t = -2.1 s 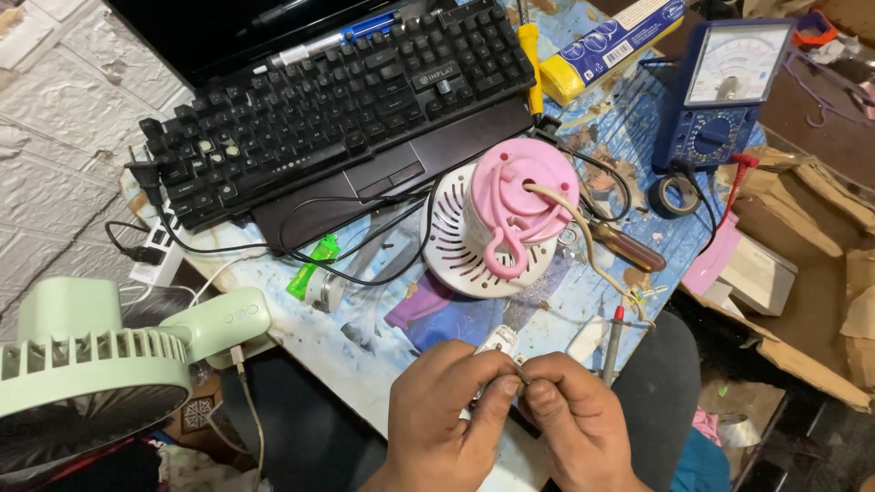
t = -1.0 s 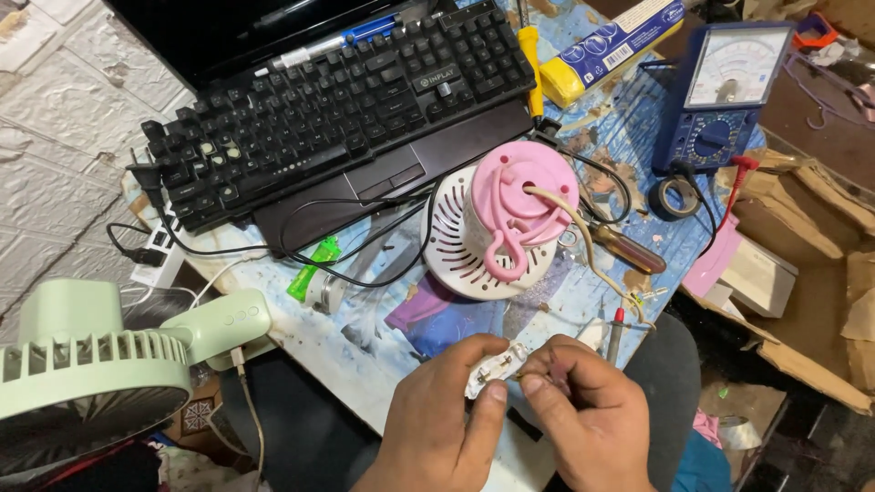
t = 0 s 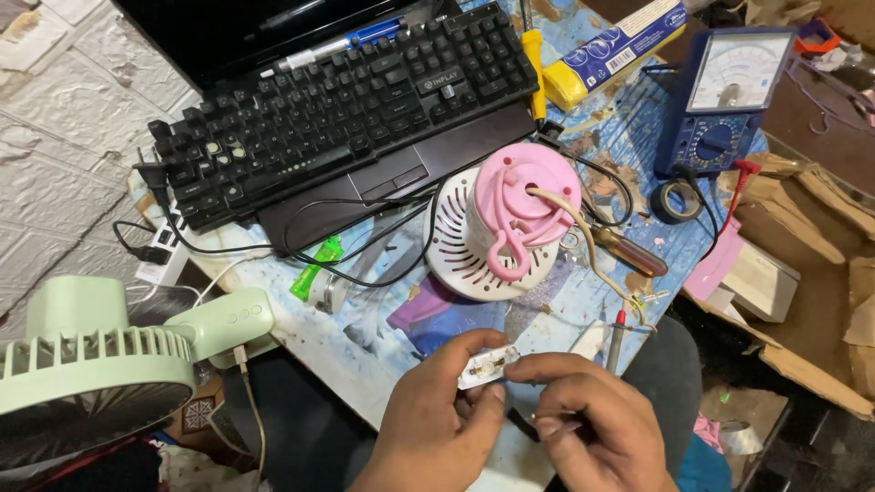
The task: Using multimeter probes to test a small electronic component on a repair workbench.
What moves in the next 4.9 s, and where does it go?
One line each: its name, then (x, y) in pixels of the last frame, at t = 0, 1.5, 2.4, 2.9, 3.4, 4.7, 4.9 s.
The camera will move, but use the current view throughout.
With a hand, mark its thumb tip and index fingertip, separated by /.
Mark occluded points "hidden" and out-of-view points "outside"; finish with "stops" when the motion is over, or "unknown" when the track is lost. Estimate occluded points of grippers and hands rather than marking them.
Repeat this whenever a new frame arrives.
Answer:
small white switch housing with brass contacts: (488, 366) (449, 340) (457, 351) stops
pink-handled metal tweezers: (563, 429) hidden (528, 379) (529, 378) (533, 380) (533, 361) (513, 369)
left hand: (496, 388)/(506, 342) (460, 351)/(460, 319) (464, 364)/(469, 324) (465, 365)/(471, 329) (469, 369)/(473, 335) (463, 363)/(458, 325) (465, 369)/(461, 326)
right hand: (545, 411)/(542, 420) (579, 376)/(568, 344) (500, 376)/(489, 353) (502, 372)/(486, 361) (497, 373)/(483, 368) (499, 346)/(488, 349) (486, 351)/(479, 359)

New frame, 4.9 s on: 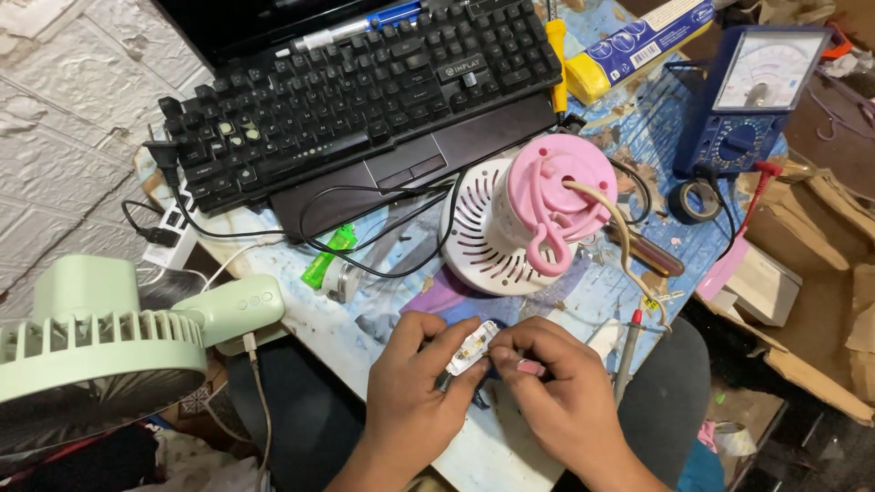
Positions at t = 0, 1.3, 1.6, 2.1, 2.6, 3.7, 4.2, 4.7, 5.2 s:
small white switch housing with brass contacts: (472, 348) (489, 357) (491, 357) (494, 360) (487, 352) (478, 347) (477, 350) stops
pink-handled metal tweezers: (529, 366) (542, 361) (542, 363) (578, 358) (583, 342) (551, 369) (554, 376) (558, 375) (551, 380)
left hand: (478, 364)/(475, 321) (490, 372)/(494, 329) (483, 375)/(496, 327) (501, 371)/(496, 330) (498, 365)/(493, 325) (473, 363)/(478, 324) (476, 363)/(478, 328) (485, 360)/(478, 328) (473, 363)/(474, 332)
right hand: (502, 347)/(494, 355) (505, 356)/(499, 363) (504, 358)/(499, 357) (527, 350)/(530, 328) (555, 345)/(539, 307) (525, 366)/(515, 351) (524, 375)/(510, 361) (532, 373)/(517, 363) (523, 375)/(508, 364)

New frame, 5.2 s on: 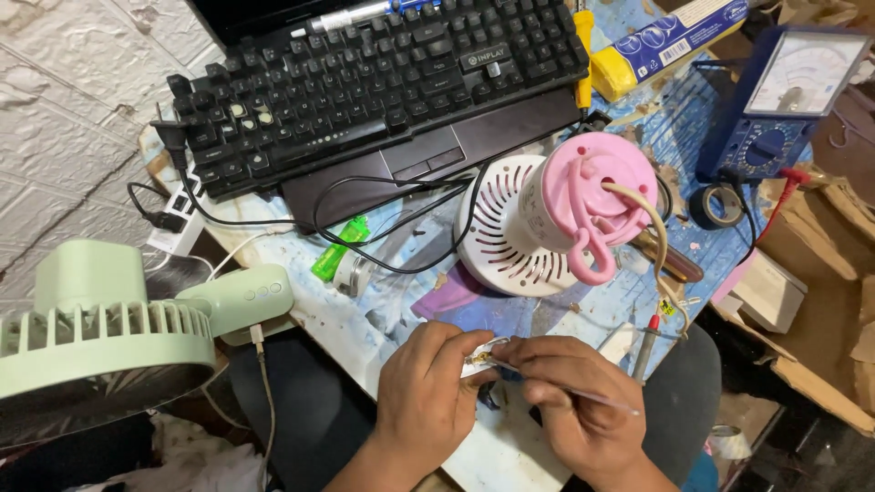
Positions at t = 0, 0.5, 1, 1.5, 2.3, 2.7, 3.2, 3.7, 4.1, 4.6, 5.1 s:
small white switch housing with brass contacts: (483, 357) (486, 358) (486, 360) (486, 361) (484, 361) (482, 362) (486, 364) (494, 365) (495, 363) (499, 360) (502, 360)
pink-handled metal tweezers: (566, 388) (574, 375) (583, 381) (586, 378) (567, 429) (553, 442) (595, 378) (581, 343) (579, 343) (584, 356) (588, 358)
left hand: (482, 365)/(485, 334) (494, 368)/(488, 333) (495, 367)/(488, 336) (496, 368)/(489, 337) (494, 371)/(483, 335) (491, 378)/(477, 340) (503, 370)/(490, 338) (511, 379)/(501, 341) (515, 377)/(505, 341) (493, 363)/(509, 341) (495, 361)/(509, 343)
right hand: (537, 382)/(521, 369) (550, 376)/(532, 362) (562, 380)/(548, 363) (564, 378)/(549, 361) (533, 423)/(520, 397) (518, 424)/(520, 398) (581, 376)/(567, 365) (570, 336)/(559, 344) (561, 334)/(554, 344) (564, 346)/(561, 350) (564, 348)/(560, 350)

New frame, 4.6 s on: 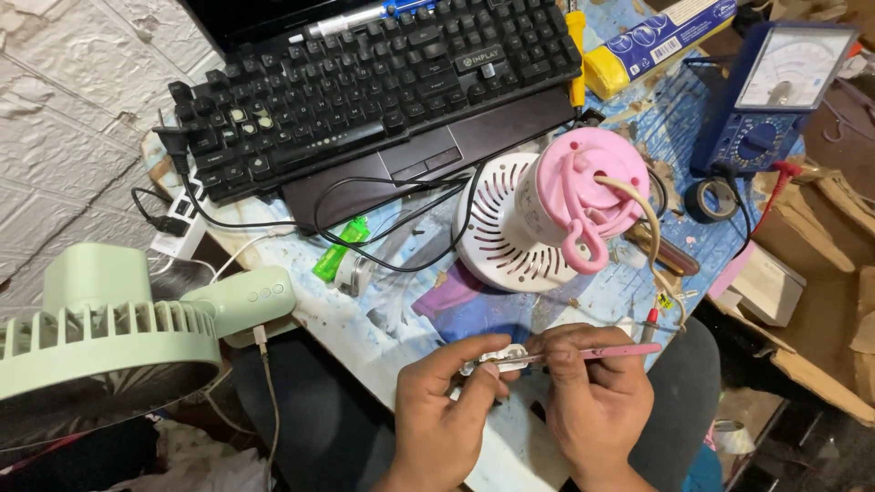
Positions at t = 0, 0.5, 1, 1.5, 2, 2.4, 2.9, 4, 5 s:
small white switch housing with brass contacts: (498, 359) (500, 359) (496, 361) (497, 366) (494, 365) (494, 363) (494, 363) (493, 359) (469, 346)
pink-handled metal tweezers: (581, 354) (585, 356) (577, 333) (578, 341) (578, 341) (579, 345) (582, 358) (595, 358) (583, 376)
left hand: (491, 363)/(507, 340) (494, 361)/(507, 343) (500, 377)/(505, 336) (505, 386)/(510, 343) (507, 381)/(507, 343) (501, 366)/(507, 342) (490, 366)/(501, 349) (487, 363)/(499, 340) (473, 364)/(473, 321)
right hand: (560, 344)/(558, 348) (561, 346)/(557, 348) (559, 318)/(548, 332) (563, 330)/(556, 336) (559, 328)/(552, 341) (556, 334)/(555, 339) (555, 349)/(550, 350) (563, 344)/(560, 348) (581, 375)/(565, 361)

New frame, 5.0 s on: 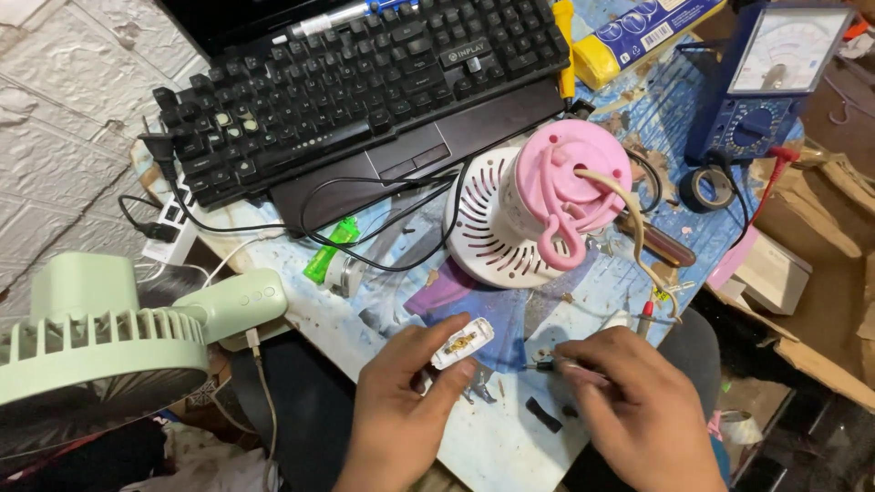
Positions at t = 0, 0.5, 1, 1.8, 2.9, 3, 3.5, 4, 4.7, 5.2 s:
small white switch housing with brass contacts: (462, 343) (461, 340) (464, 344) (472, 347) (458, 339) (462, 342) (473, 358) (473, 362) (479, 349) (472, 354)
pink-handled metal tweezers: (577, 370) (547, 352) (527, 349) (555, 346) (494, 340) stops
tiny white switch button: (543, 351) (543, 351) (543, 351) (543, 351) (518, 305) (516, 322) hidden hidden hidden hidden
left hand: (466, 362)/(465, 318) (470, 360)/(466, 312) (471, 362)/(469, 318) (478, 365)/(481, 321) (464, 357)/(465, 314) (465, 357)/(470, 317) (480, 370)/(484, 328) (476, 371)/(486, 328) (486, 369)/(486, 322) (474, 367)/(485, 331)
right hand: (575, 370)/(559, 356) (553, 365)/(545, 344) (535, 366)/(542, 358) (538, 338)/(529, 334) (520, 315)/(523, 307) (517, 330)/(520, 324) (498, 360)/(488, 342) (496, 363)/(486, 348) (501, 369)/(489, 345) (494, 363)/(491, 352)

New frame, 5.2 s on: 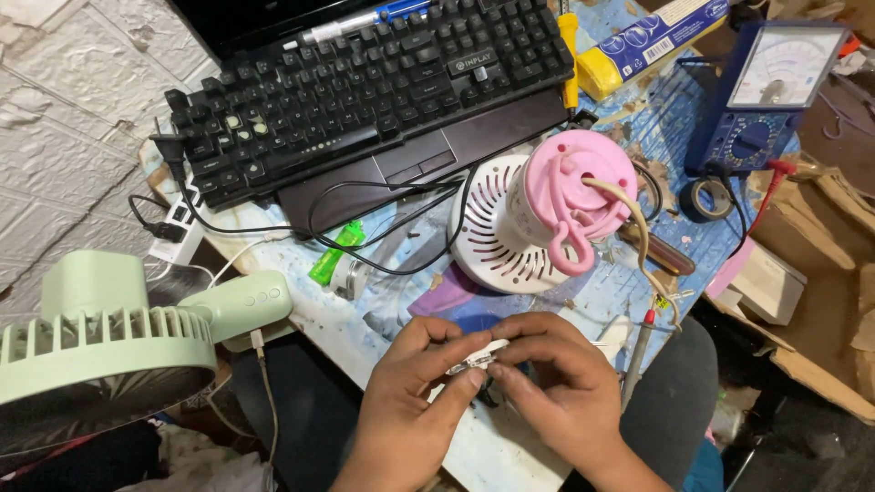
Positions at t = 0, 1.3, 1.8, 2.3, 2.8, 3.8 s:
small white switch housing with brass contacts: (477, 358) (493, 363) (487, 375) (486, 369) (491, 372) (494, 389)
left hand: (478, 371)/(489, 336) (477, 377)/(491, 336) (475, 383)/(494, 352) (482, 377)/(494, 341) (483, 380)/(485, 354) (499, 398)/(488, 375)
right hand: (498, 368)/(496, 357) (502, 369)/(511, 324) (500, 376)/(503, 356) (502, 370)/(517, 352) (513, 384)/(526, 360) (527, 395)/(544, 362)

